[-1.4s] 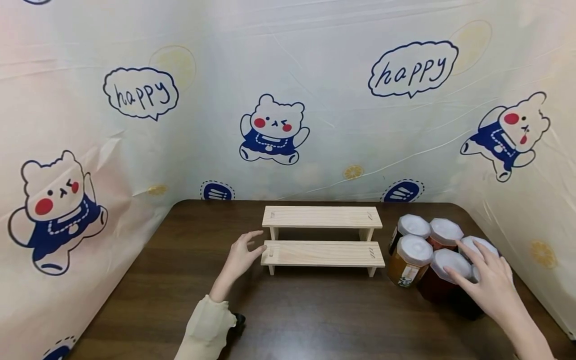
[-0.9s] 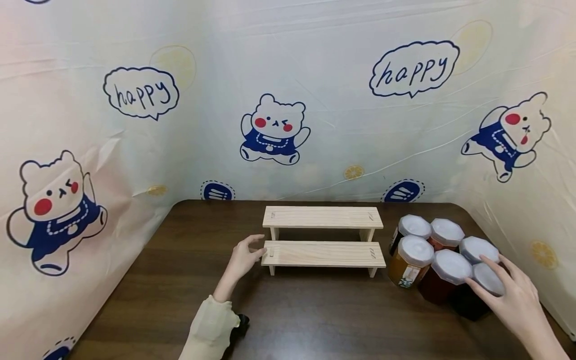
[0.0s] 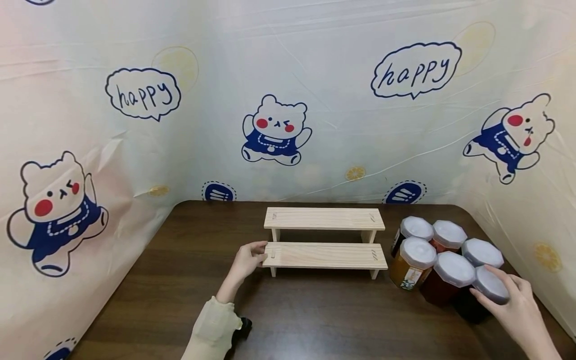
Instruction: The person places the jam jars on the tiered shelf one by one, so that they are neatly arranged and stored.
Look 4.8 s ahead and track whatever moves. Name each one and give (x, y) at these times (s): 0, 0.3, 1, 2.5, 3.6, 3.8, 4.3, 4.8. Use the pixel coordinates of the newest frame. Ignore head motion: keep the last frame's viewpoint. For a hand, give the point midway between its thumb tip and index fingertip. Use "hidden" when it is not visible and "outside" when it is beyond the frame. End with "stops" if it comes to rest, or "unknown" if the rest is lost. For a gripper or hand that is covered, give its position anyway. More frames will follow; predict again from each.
dark green-black jam jar with white lid: (481, 295) (481, 295) (489, 291) (492, 252) (396, 224) (381, 220) (349, 212) (326, 208)
right hand: (472, 279) (472, 280) (483, 277) (481, 231) (384, 209) (369, 207) (335, 200) (309, 195)

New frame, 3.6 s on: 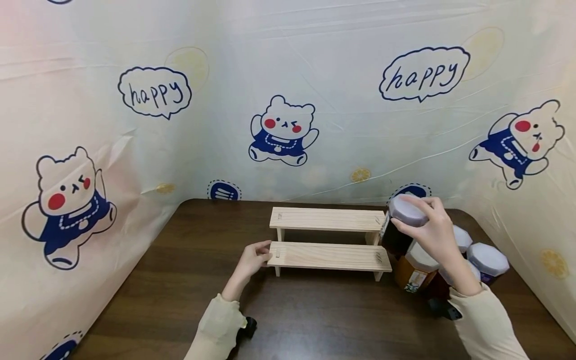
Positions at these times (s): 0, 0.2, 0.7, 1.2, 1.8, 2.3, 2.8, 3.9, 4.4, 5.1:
dark green-black jam jar with white lid: (403, 226) (388, 222) (357, 212) (333, 208) (309, 205) (301, 200) stops
right hand: (391, 211) (376, 208) (342, 200) (316, 195) (293, 190) (284, 185) (282, 185) (303, 195) (318, 208) (349, 226)

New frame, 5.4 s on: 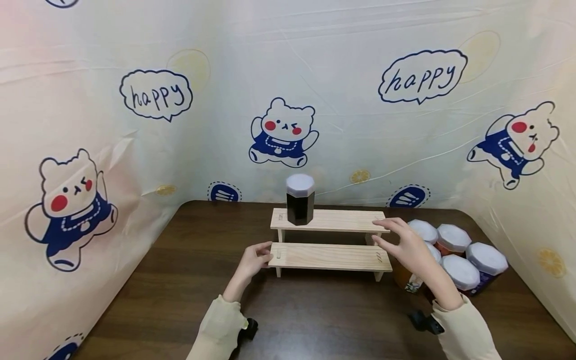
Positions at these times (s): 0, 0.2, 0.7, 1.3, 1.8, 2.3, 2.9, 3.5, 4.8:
red jam jar with white lid: (454, 281) (454, 281) (454, 281) (454, 281) (454, 281) (454, 281) (448, 282) (448, 282) (463, 269)
right hand: (367, 232) (379, 236) (403, 247) (427, 258) (438, 263) (441, 268) (440, 269) (440, 270) (458, 252)

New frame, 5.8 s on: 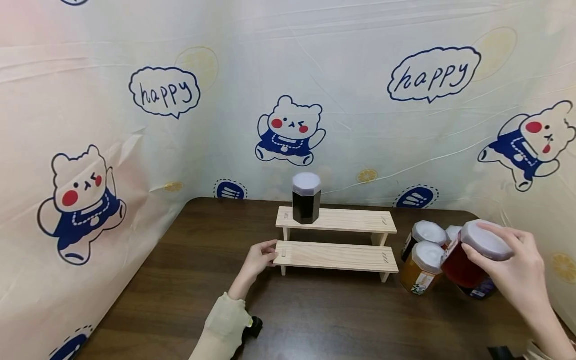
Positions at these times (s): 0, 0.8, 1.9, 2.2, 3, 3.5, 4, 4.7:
red jam jar with white lid: (474, 255) (428, 237) (379, 215) (367, 209) (344, 203) stops
right hand: (467, 237) (418, 221) (366, 201) (354, 195) (330, 187) (324, 187) (325, 187) (341, 193)

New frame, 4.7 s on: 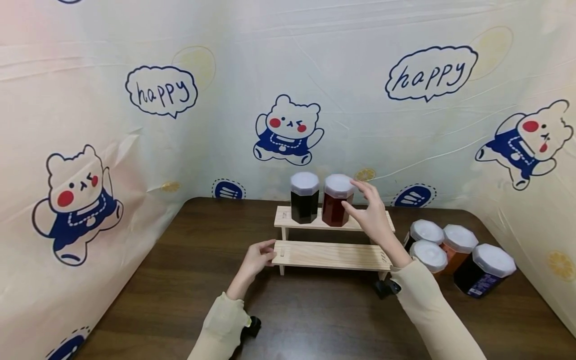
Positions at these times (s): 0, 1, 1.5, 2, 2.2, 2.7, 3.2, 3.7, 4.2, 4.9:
right hand: (339, 193) (365, 217) (382, 230) (396, 240) (402, 243) (412, 251) (415, 256) stops

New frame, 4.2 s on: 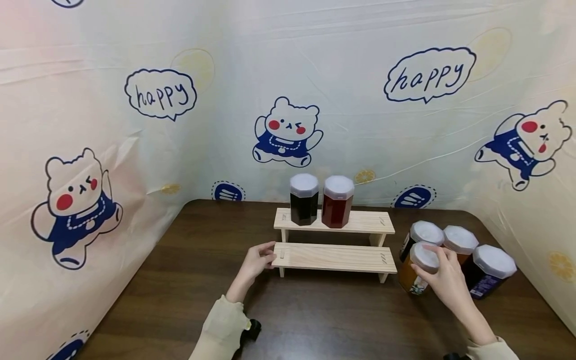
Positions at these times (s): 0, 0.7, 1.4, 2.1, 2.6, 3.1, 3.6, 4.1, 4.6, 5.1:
yellow jam jar with white lid: (420, 269) (420, 269) (423, 257) (411, 239) (396, 229) (387, 217) (377, 209) (371, 204) stops
right hand: (413, 258) (412, 257) (414, 244) (401, 224) (386, 213) (377, 202) (367, 195) (360, 189) stops

